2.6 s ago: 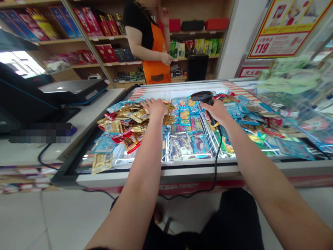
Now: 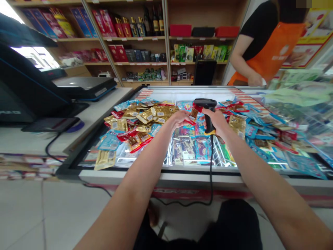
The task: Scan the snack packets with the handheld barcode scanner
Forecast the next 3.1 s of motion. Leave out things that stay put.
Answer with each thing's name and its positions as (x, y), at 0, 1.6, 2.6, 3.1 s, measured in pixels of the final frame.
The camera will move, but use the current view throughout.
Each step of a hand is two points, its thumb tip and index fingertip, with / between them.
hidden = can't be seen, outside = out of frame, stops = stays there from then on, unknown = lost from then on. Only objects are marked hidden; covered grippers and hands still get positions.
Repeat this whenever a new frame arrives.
black handheld barcode scanner: (207, 109) (195, 115) stops
small red snack packet: (191, 117) (173, 107) (173, 107) hidden
left hand: (192, 121)/(190, 114) (175, 106)/(175, 105) (174, 106)/(175, 104) unknown
right hand: (201, 110)/(203, 113) (189, 121)/(196, 125) (192, 122)/(198, 129) (192, 121)/(197, 125)

